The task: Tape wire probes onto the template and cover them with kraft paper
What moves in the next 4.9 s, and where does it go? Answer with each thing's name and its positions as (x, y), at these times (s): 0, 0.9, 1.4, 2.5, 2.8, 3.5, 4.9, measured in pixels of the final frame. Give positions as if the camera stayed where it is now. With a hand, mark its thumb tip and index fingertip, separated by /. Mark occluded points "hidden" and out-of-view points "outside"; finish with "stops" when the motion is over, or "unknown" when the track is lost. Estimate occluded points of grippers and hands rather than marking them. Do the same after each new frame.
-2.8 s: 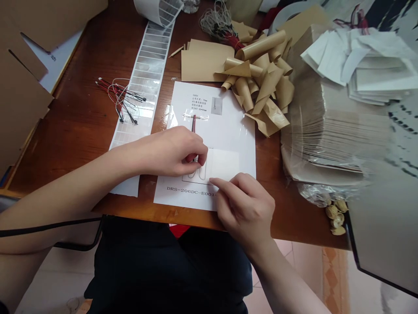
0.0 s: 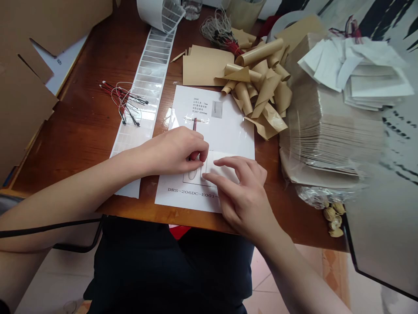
left hand: (198, 161)/(198, 165) (198, 160)/(196, 164) (199, 160)/(196, 164) (193, 153)/(198, 157) (198, 159)/(197, 162) (198, 160)/(197, 163) (193, 161)/(191, 157)
right hand: (220, 183)/(204, 178) (214, 176)/(203, 177) (214, 175)/(203, 176) (216, 173)/(202, 169) (217, 174)/(204, 171) (216, 174)/(202, 172) (202, 162)/(199, 163)

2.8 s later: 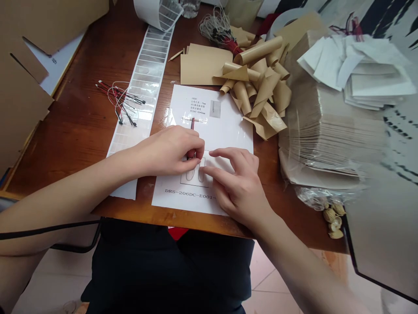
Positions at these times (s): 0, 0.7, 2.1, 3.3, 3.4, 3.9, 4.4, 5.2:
left hand: (196, 160)/(195, 163) (196, 160)/(195, 164) (191, 162)/(189, 158) (190, 163)/(187, 160) (190, 163)/(187, 160) (190, 164)/(188, 161) (190, 164)/(187, 161) (188, 163)/(188, 157)
right hand: (215, 175)/(201, 172) (214, 175)/(200, 173) (200, 163)/(197, 164) (202, 162)/(203, 165) (202, 162)/(203, 166) (201, 166)/(202, 169) (202, 167)/(197, 167) (202, 164)/(194, 168)

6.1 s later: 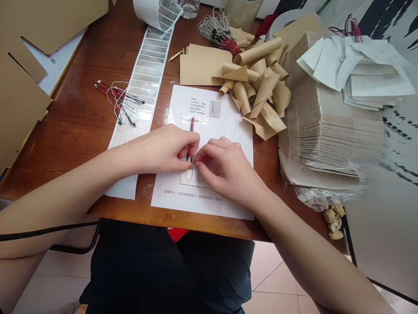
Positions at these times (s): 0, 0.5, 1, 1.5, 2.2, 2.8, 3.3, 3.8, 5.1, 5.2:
left hand: (187, 164)/(185, 160) (191, 168)/(185, 163) (188, 168)/(185, 164) (190, 166)/(186, 163) (191, 166)/(188, 161) (199, 161)/(187, 160) (198, 159)/(198, 162) (197, 162)/(194, 165) (193, 158)/(194, 160) (190, 156)/(194, 159)
right hand: (200, 162)/(197, 166) (199, 162)/(201, 166) (199, 163)/(201, 166) (199, 161)/(200, 166) (200, 160)/(199, 166) (209, 154)/(204, 159) (214, 150)/(209, 157) (211, 155)/(207, 160) (208, 159)/(201, 164) (212, 160)/(199, 164)

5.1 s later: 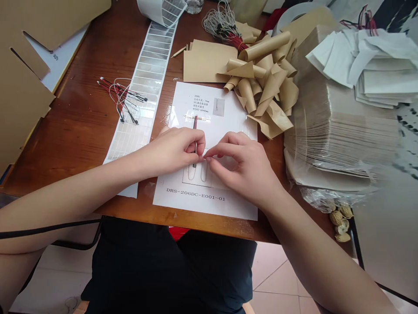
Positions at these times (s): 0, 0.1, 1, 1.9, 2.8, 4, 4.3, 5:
left hand: (196, 157)/(196, 158) (192, 154)/(197, 157) (191, 145)/(197, 147) (190, 160)/(198, 151) (191, 161)/(199, 135) (189, 125)/(200, 123) (145, 55)/(152, 61) (128, 166)/(134, 153)
right hand: (211, 158)/(203, 162) (215, 159)/(202, 162) (215, 159)/(199, 160) (214, 160)/(197, 159) (216, 161)/(195, 159) (202, 157)/(186, 150) (200, 158)/(187, 144) (202, 154)/(198, 154)

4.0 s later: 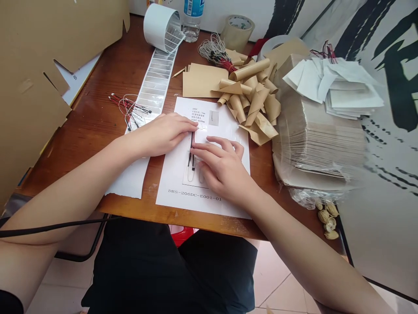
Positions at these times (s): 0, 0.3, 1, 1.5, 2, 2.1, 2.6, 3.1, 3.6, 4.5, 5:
left hand: (188, 134)/(199, 132) (154, 79)/(158, 82) (135, 169)/(140, 158) (129, 167)/(135, 167) (131, 163)/(134, 165) (132, 163)/(135, 166) (136, 161)/(136, 163) (132, 158)/(133, 164) (135, 157)/(134, 159) (131, 160)/(133, 160) (130, 163)/(131, 165)
right hand: (201, 161)/(186, 155) (199, 162)/(187, 150) (200, 158)/(196, 158) (199, 157)/(196, 161) (203, 156)/(200, 161) (204, 156)/(200, 161) (206, 155)/(203, 159) stops

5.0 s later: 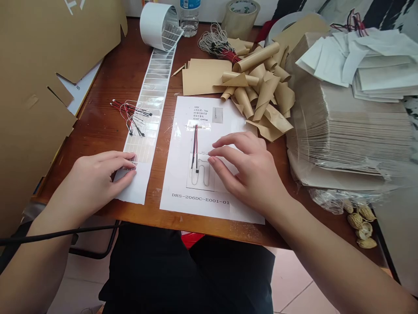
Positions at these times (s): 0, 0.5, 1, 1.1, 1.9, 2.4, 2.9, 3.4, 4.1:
small clear tape piece: hidden hidden hidden hidden hidden (131, 163) (126, 152) (184, 172) (193, 166)
left hand: (132, 168)/(134, 170) (134, 167)/(129, 175) (129, 165)/(129, 172) (130, 165)/(129, 170) (131, 168)/(133, 170) (130, 165)/(127, 172) (122, 152)/(122, 155) (173, 171)/(175, 177) (187, 165)/(185, 169)
right hand: (212, 156)/(210, 161) (212, 157)/(210, 162) (213, 157)/(209, 162) (213, 157)/(209, 162) (165, 208)/(161, 195) (120, 234)/(124, 197) (117, 234)/(123, 200) (179, 168)/(190, 174) (195, 163)/(201, 170)

